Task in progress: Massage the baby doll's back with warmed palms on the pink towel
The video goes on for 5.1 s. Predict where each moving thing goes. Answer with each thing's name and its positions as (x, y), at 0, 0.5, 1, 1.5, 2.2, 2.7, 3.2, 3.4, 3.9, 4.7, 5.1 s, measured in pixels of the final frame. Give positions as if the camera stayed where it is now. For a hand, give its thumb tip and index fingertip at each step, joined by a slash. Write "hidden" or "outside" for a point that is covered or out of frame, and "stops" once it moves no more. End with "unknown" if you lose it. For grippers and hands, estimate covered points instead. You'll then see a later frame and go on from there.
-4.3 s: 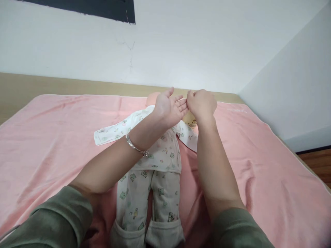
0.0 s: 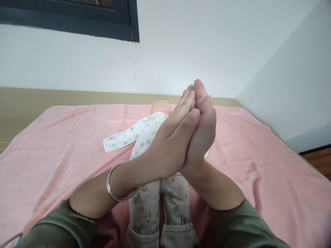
left hand: (187, 105)/(201, 93) (157, 112)/(162, 115) (153, 122)/(157, 116) (152, 123)/(156, 117) (152, 123)/(156, 117) (152, 123)/(155, 117) (154, 123)/(156, 120) (157, 127)/(159, 127) (158, 128)/(160, 131) (156, 122)/(158, 126) (155, 123)/(157, 127)
right hand: (200, 99)/(194, 81) (162, 126)/(157, 110) (159, 129)/(156, 119) (158, 133)/(153, 123) (162, 122)/(165, 113) (161, 123)/(162, 113) (161, 123)/(165, 113) (162, 125)/(166, 116) (163, 124)/(165, 119) (162, 126)/(160, 121) (161, 129)/(161, 122)

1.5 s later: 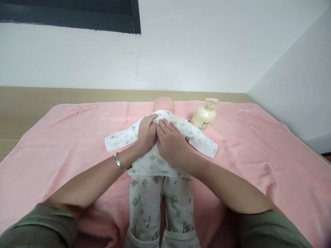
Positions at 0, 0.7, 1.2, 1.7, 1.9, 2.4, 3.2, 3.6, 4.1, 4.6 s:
left hand: (155, 122)/(159, 115) (154, 122)/(159, 116) (154, 122)/(158, 115) (157, 122)/(159, 118) (160, 126)/(162, 126) (160, 127)/(163, 130) (158, 121)/(161, 124) (158, 122)/(159, 126) (158, 121)/(161, 119) (158, 122)/(159, 125)
right hand: (160, 132)/(156, 122) (165, 121)/(168, 111) (164, 122)/(165, 111) (163, 121)/(168, 111) (165, 124)/(169, 115) (165, 123)/(168, 117) (165, 125)/(163, 120) (163, 128)/(164, 121) (165, 122)/(167, 112) (163, 128)/(165, 124)

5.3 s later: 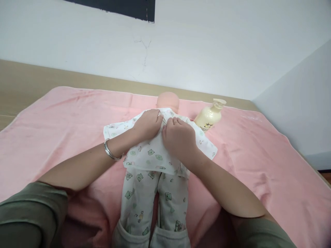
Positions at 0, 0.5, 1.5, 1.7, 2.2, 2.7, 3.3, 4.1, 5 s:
left hand: (161, 115)/(160, 121) (160, 115)/(159, 122) (162, 121)/(163, 126) (160, 118)/(163, 116) (160, 117)/(160, 111) (160, 115)/(160, 120) (162, 120)/(163, 123) (159, 114)/(159, 120) (163, 120)/(164, 120)
right hand: (167, 125)/(168, 127) (165, 126)/(166, 121) (170, 117)/(169, 112) (168, 117)/(170, 109) (167, 123)/(168, 120) (167, 120)/(170, 116) (168, 120)/(169, 117) (167, 128)/(166, 121) (169, 119)/(168, 113)

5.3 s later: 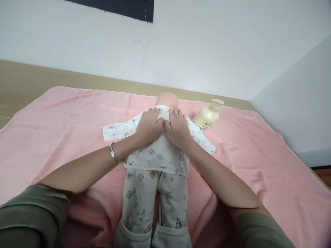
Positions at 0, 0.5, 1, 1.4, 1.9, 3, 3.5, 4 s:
left hand: (160, 117)/(162, 119) (158, 115)/(161, 111) unknown
right hand: (166, 120)/(167, 110) (166, 120)/(164, 108) (166, 121)/(162, 109) (167, 120)/(163, 107) (166, 128)/(167, 119) (208, 92)/(208, 93) (211, 96)/(203, 106) (211, 100)/(205, 106)

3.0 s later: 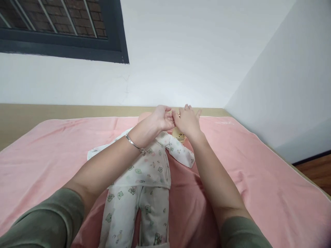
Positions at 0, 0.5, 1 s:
left hand: (173, 111)/(178, 107) (137, 108)/(147, 108) (73, 94)/(96, 83)
right hand: (175, 109)/(178, 108) (179, 111)/(177, 119) (180, 114)/(178, 120)

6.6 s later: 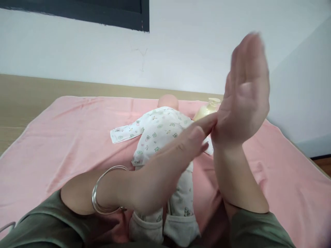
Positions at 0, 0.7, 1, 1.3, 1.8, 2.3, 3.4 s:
right hand: (234, 89)/(233, 43) (170, 118)/(169, 109) (164, 129)/(159, 117) (167, 122)/(168, 111) (167, 121)/(169, 110) (169, 119)/(170, 109) (170, 121)/(172, 113)

